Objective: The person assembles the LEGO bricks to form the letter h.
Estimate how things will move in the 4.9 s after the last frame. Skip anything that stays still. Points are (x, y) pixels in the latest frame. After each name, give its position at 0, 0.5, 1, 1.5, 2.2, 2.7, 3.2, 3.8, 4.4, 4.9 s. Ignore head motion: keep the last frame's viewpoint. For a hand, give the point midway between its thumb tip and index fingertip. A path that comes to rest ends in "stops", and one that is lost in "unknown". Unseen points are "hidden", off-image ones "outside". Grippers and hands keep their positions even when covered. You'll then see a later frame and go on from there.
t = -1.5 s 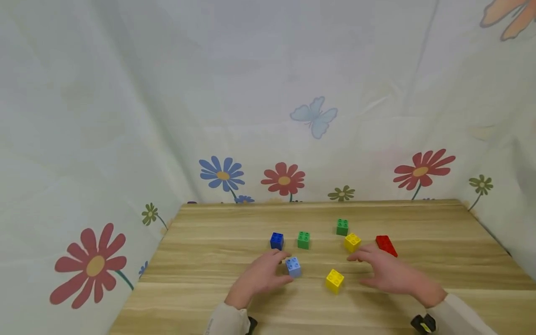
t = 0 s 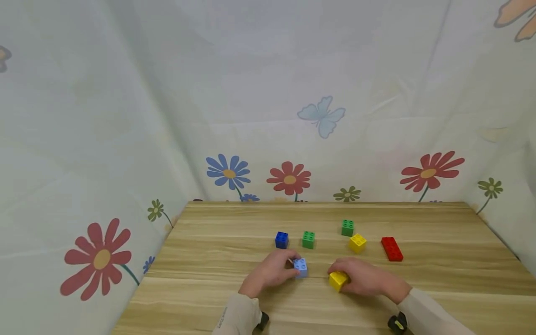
yellow square brick: (338, 280) (334, 271) (328, 258) (319, 255) (309, 258) (304, 261) stops
right hand: (326, 279) (323, 268) (320, 254) (311, 250) (300, 254) (297, 257) stops

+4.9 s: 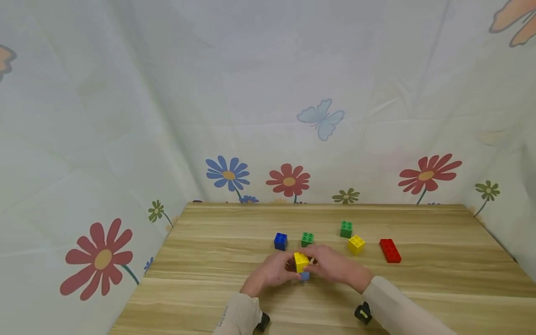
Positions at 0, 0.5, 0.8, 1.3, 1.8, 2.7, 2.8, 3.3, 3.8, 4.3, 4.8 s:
light blue square brick: (304, 275) (304, 275) (304, 276) (304, 276) (304, 276) (280, 271) (276, 270) (261, 261) (253, 254) stops
yellow square brick: (301, 262) (301, 262) (300, 263) (301, 263) (302, 262) (277, 259) (273, 257) (256, 248) (248, 241) stops
left hand: (295, 267) (296, 268) (295, 268) (296, 268) (296, 268) (273, 264) (268, 263) (252, 253) (245, 246) (244, 245) (241, 248)
right hand: (293, 258) (293, 258) (293, 258) (294, 258) (293, 259) (314, 256) (317, 256) (331, 250) (343, 247) (349, 245) (350, 244)

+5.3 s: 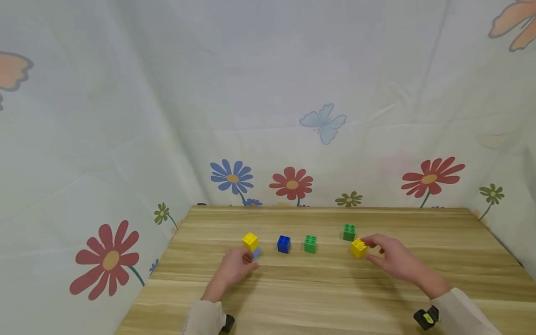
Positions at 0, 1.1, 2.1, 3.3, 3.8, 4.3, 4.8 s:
dark blue square brick: (284, 244) (284, 244) (284, 243) (291, 258) (298, 266) (304, 270) (311, 274)
yellow square brick: (358, 248) (358, 248) (358, 248) (359, 252) (352, 257) (344, 260) (335, 264)
left hand: (251, 259) (275, 246) (281, 239) (288, 256) (294, 263) (299, 268) (305, 272)
right hand: (356, 246) (352, 249) (349, 243) (348, 248) (339, 253) (330, 256) (323, 261)

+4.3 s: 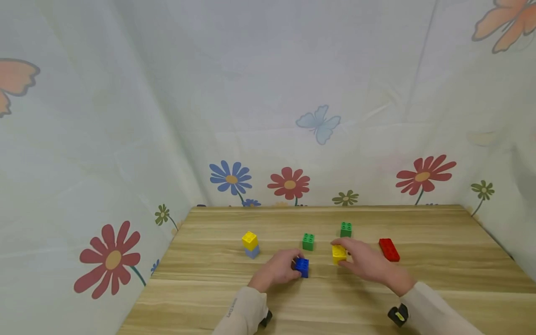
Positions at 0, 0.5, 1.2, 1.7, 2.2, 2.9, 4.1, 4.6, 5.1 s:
dark blue square brick: (302, 267) (309, 270) (312, 271) (313, 271) (314, 274) stops
yellow square brick: (339, 254) (331, 258) (329, 258) (326, 258) (319, 261) (316, 262) stops
left hand: (297, 265) (303, 268) (306, 270) stops
right hand: (327, 252) (320, 257) (319, 257) (316, 256) (310, 259) (307, 260) stops

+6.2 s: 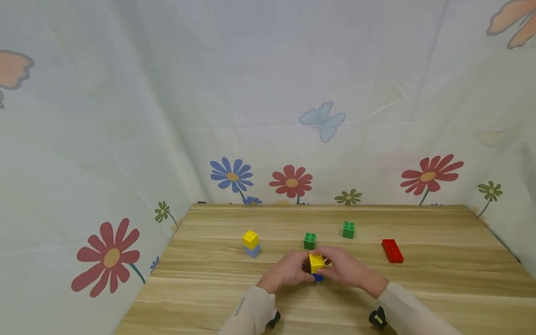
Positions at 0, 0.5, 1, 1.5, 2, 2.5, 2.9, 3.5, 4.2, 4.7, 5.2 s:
dark blue square brick: (318, 276) (322, 275) (327, 271) (334, 263) (340, 255) stops
yellow square brick: (317, 263) (320, 261) (326, 257) (333, 249) (338, 241) stops
left hand: (310, 268) (312, 268) (318, 261) (324, 253) (329, 247) (326, 246) (307, 255) (275, 258) (254, 252) (255, 252) (252, 244)
right hand: (307, 262) (310, 259) (316, 254) (323, 247) (329, 239) (331, 237) (345, 244) (364, 251) (377, 258) (379, 257) (384, 254)

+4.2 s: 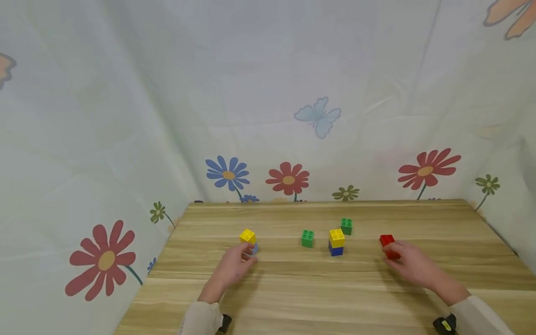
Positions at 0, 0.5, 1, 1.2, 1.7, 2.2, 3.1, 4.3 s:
light blue square brick: (254, 249) (254, 249) (254, 249) (254, 249) (251, 249) (250, 249) (252, 250) (295, 273)
yellow square brick: (248, 237) (248, 237) (248, 237) (248, 237) (246, 237) (246, 237) (249, 237) (294, 257)
long red brick: (389, 246) (389, 246) (389, 246) (389, 246) (390, 246) (389, 245) (387, 243) (366, 256)
left hand: (251, 250) (252, 251) (249, 243) (246, 241) (242, 233) (243, 234) (248, 236) (292, 256)
right hand: (375, 254) (377, 253) (382, 250) (383, 249) (382, 248) (379, 247) (375, 244) (354, 255)

